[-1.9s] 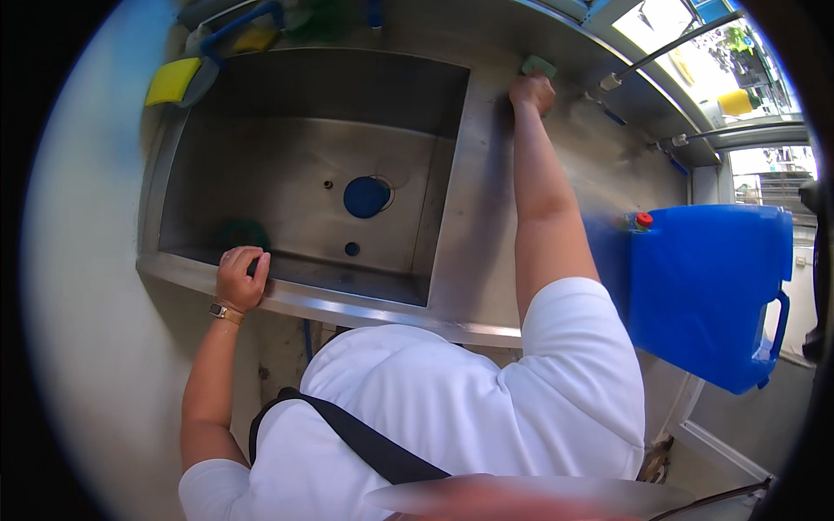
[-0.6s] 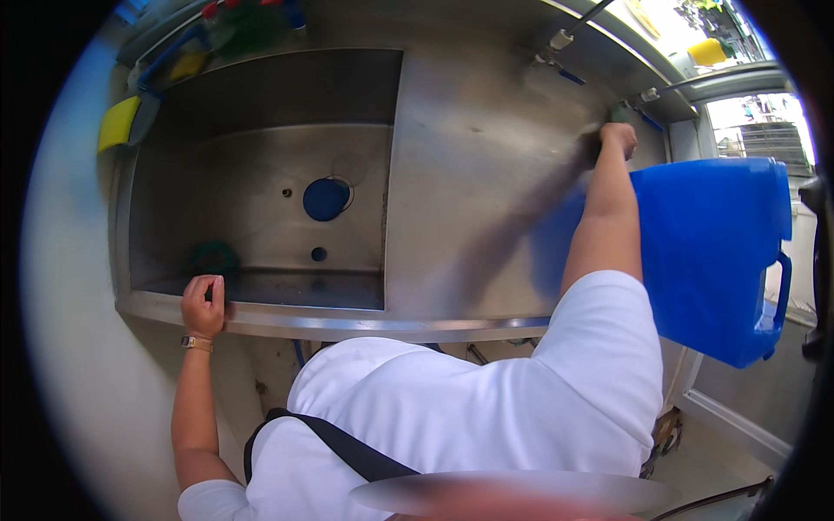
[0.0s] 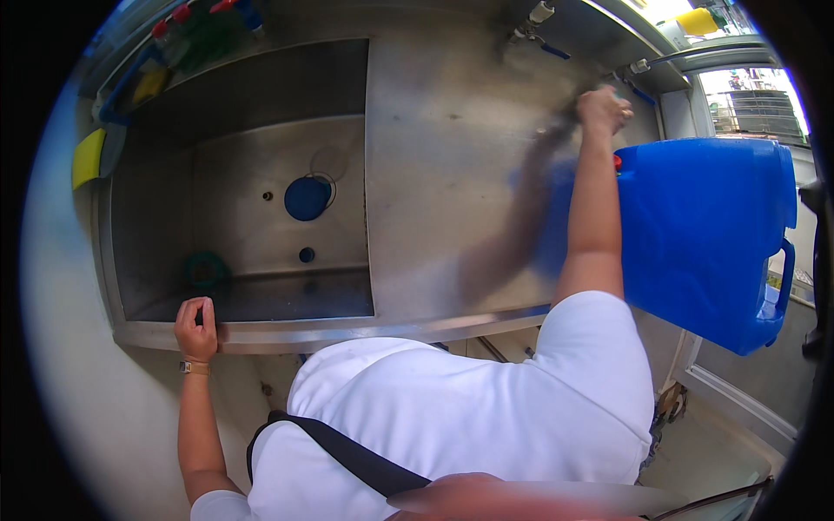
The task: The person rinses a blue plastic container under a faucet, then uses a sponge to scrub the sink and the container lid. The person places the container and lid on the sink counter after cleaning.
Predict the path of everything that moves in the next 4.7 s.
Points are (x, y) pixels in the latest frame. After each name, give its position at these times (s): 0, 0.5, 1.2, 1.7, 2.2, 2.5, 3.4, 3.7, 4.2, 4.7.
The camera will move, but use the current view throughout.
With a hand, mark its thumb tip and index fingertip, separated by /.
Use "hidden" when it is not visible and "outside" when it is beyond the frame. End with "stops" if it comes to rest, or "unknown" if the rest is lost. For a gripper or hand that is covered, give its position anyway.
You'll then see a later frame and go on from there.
pale green sponge: (612, 95) (597, 135) (513, 54) (500, 59) stops
large blue lid: (308, 198) (308, 198) (308, 198) (308, 198) (273, 205) (170, 229) (176, 218) (167, 214) (199, 210) (205, 196)
yellow and green scouring sponge: (89, 158) (89, 158) (89, 158) (89, 158) (89, 158) (89, 158) (106, 117) (90, 121) (179, 172) (204, 168)
left hand: (207, 301)/(204, 303) (209, 299)/(206, 300) (208, 301)/(206, 303) (178, 309)/(168, 298) (185, 315)/(173, 300) (173, 255)/(168, 246) (188, 226)/(186, 222) (173, 218)/(181, 219) (169, 196)/(191, 182) (174, 192)/(200, 176)
right hand: (595, 97)/(606, 93) (565, 112)/(573, 116) (494, 52)/(531, 47) (287, 189)/(282, 159) (261, 211)/(276, 186) (167, 213)/(191, 214) (115, 116)/(117, 85) (95, 113)/(86, 89) (187, 167)/(200, 145) (202, 166)/(216, 155)

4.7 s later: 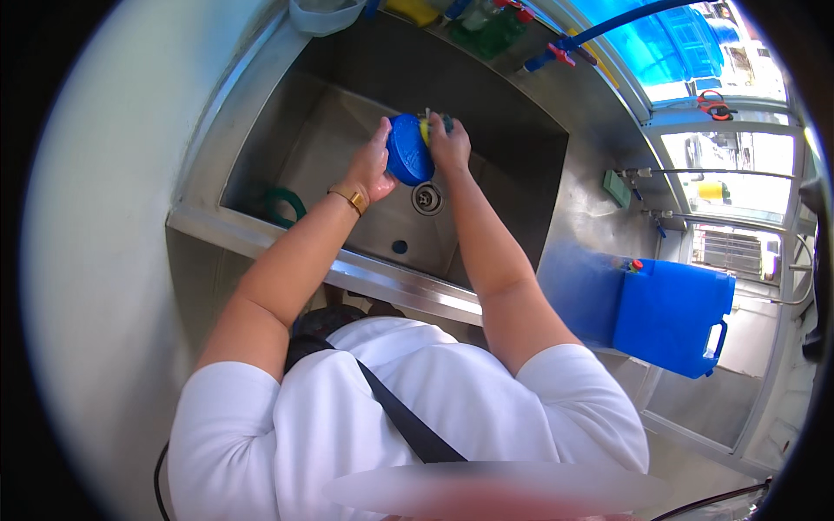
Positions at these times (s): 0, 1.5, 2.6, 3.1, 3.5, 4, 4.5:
large blue lid: (408, 148) (372, 119) (372, 115) (388, 134) (388, 134) (389, 138) (398, 114)
yellow and green scouring sponge: (434, 128) (384, 112) (371, 126) (397, 141) (397, 129) (397, 150) (409, 130)
left hand: (378, 119)/(402, 127) (336, 93)/(381, 99) (346, 91)/(382, 94) (374, 96)/(401, 109) (383, 103)/(408, 113) (376, 100)/(405, 116) (368, 92)/(392, 103)
right hand: (426, 123)/(433, 123) (379, 97)/(395, 92) (373, 129)/(369, 115) (402, 160)/(397, 148) (404, 124)/(395, 120) (401, 142)/(405, 132) (419, 125)/(430, 100)

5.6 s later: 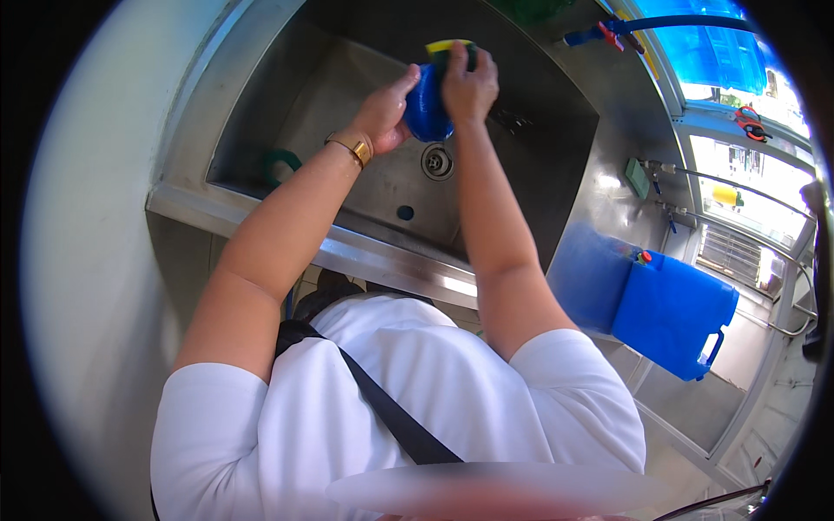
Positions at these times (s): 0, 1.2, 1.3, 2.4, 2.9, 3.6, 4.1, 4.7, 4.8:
large blue lid: (429, 104) (369, 179) stops
yellow and green scouring sponge: (451, 56) (424, 154) (431, 146) (411, 84) (443, 79) (421, 75) (382, 167) (403, 217) (408, 212)
small blue cap: (405, 212) (405, 212) (405, 212) (405, 212) (405, 212) (405, 212) (405, 212) (414, 168) (416, 159)
left hand: (416, 70)/(435, 82) (408, 65)/(422, 75) (405, 62)/(421, 69) (391, 49)/(409, 46) (402, 54)/(428, 69) (395, 53)/(432, 64) (412, 101)/(369, 70) (413, 118)/(383, 92) (411, 127)/(387, 105)
right hand: (457, 49)/(471, 55) (433, 120)/(421, 117) (442, 107)/(430, 105) (402, 87)/(414, 79) (426, 63)/(436, 68) (408, 67)/(423, 53) (378, 169)/(385, 147) (402, 223)/(407, 208) (403, 214)/(408, 200)

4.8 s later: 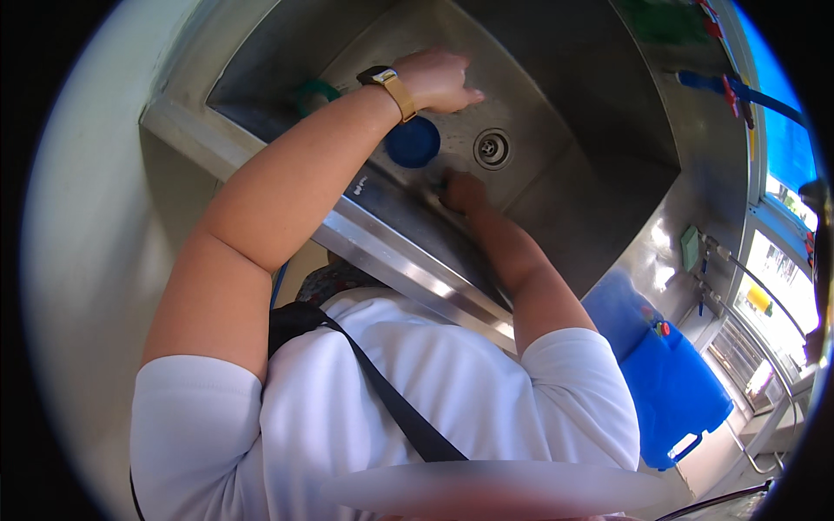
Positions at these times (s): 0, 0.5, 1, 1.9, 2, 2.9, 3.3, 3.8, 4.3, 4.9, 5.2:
yellow and green scouring sponge: (443, 190) (517, 137) (569, 132) (542, 118) (536, 119) (538, 134) (537, 122) (483, 93) (454, 94) (467, 95) (461, 130)
small blue cap: (471, 142) (506, 87) (504, 56) (526, 69) (522, 69) (514, 71) (530, 55) (506, 42) (486, 51) (502, 44) (519, 87)
orange-handled scissors: (816, 254) (816, 254) (816, 254) (816, 254) (816, 254) (816, 254) (816, 254) (816, 254) (811, 241) (744, 148) (581, 169)
left hand: (477, 102)/(457, 69) (497, 97)/(499, 85) (493, 49)/(510, 45) (519, 72)/(510, 68) (516, 74)/(505, 64) (515, 72)/(498, 62) (525, 54)/(528, 64) (502, 40)/(509, 53) (482, 42)/(485, 54) (499, 40)/(506, 53) (523, 80)/(538, 93)
right hand: (438, 191)/(448, 178) (518, 108)/(522, 94) (597, 87)/(581, 83) (532, 86)/(546, 71) (530, 83)/(541, 76) (538, 85)/(542, 82) (568, 80)/(567, 79) (761, 181)/(756, 178) (807, 226)/(804, 225) (766, 221)/(767, 214) (599, 91)/(593, 80)

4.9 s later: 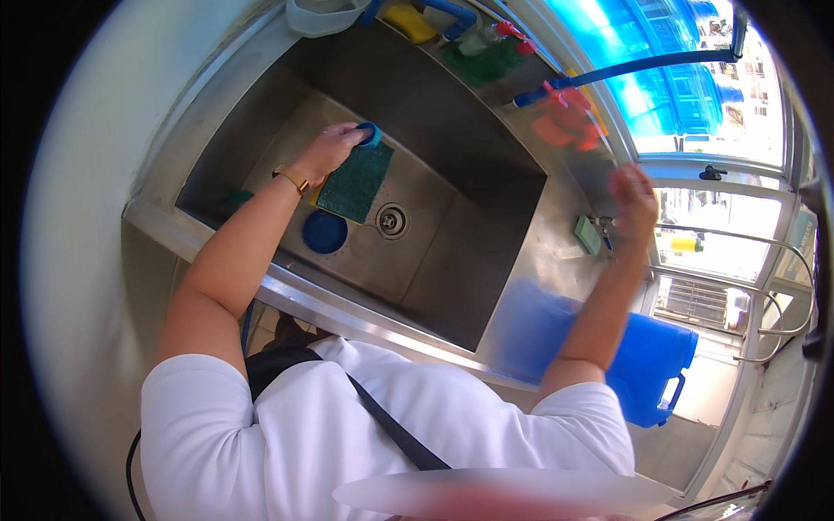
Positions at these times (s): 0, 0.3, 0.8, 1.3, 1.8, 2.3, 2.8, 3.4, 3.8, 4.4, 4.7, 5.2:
yellow and green scouring sponge: (353, 180) (352, 206) (369, 198) (379, 166) (384, 183) (365, 186) (361, 184) (361, 179) (382, 203) (348, 219) (349, 208) (362, 222)
small blue cap: (367, 134) (382, 162) (391, 146) (371, 117) (387, 131) (376, 134) (380, 141) (387, 141) (403, 162) (390, 199) (382, 168) (395, 179)
orange-handled scissors: (573, 126) (422, 201) (387, 179) (403, 185) (416, 190) (402, 228) (395, 221) (411, 221) (454, 170) (446, 197) (430, 165) (534, 134)
left hand: (367, 131)/(375, 139) (385, 157)/(400, 163) (391, 140)/(394, 151) (367, 112)/(380, 121) (382, 126)/(390, 134) (377, 130)/(377, 122) (380, 137)/(376, 127) (383, 142)/(383, 130) (399, 161)/(403, 150) (391, 193)/(395, 184) (383, 170)/(385, 162) (397, 171)/(398, 165)
right hand: (628, 170)/(630, 165) (445, 144)/(442, 137) (407, 170)/(407, 163) (372, 199)/(389, 174) (416, 204)/(423, 198) (419, 236)/(399, 243) (413, 221)/(390, 237) (451, 223)/(402, 243) (488, 170)/(445, 186) (455, 216)/(465, 191) (481, 168)/(488, 151) (515, 145)/(517, 138)

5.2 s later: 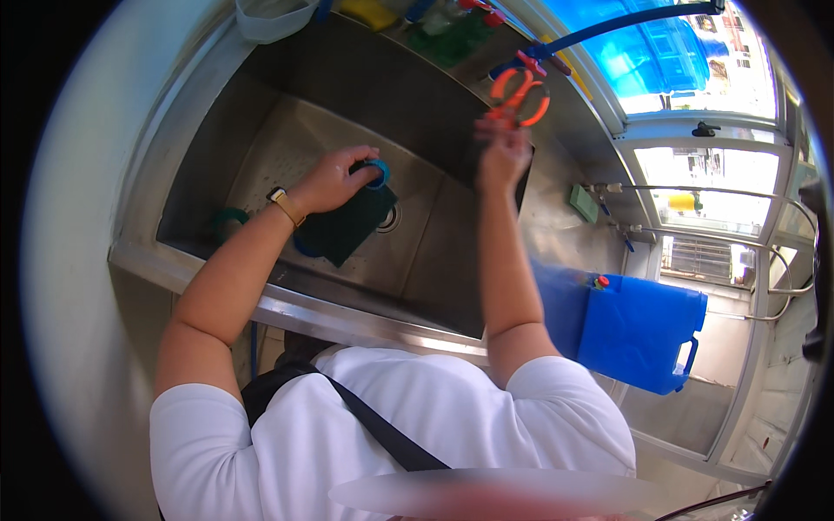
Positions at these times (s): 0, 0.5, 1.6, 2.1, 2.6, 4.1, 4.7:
yellow and green scouring sponge: (347, 223) (342, 198) (345, 207) (358, 176) (364, 149) (384, 162) (363, 160)
small blue cap: (374, 173) (357, 144) (370, 139) (343, 120) hidden (370, 156) (352, 145)
orange-handled scissors: (513, 107) (526, 133) stops
teal plastic seal: hidden hidden (391, 157) (430, 169) hidden hidden hidden
left hand: (374, 165)/(375, 159) (362, 141)/(353, 138) (372, 138)/(382, 142) (341, 116)/(351, 112) (364, 140)/(377, 135) (366, 159)/(378, 142) (344, 114)/(363, 134)
right hand: (495, 120)/(497, 114) (462, 130)/(469, 125) (404, 159)/(399, 165) (436, 164)/(440, 158) (376, 140)/(377, 119) (392, 116)/(392, 138) (355, 156)/(351, 140)

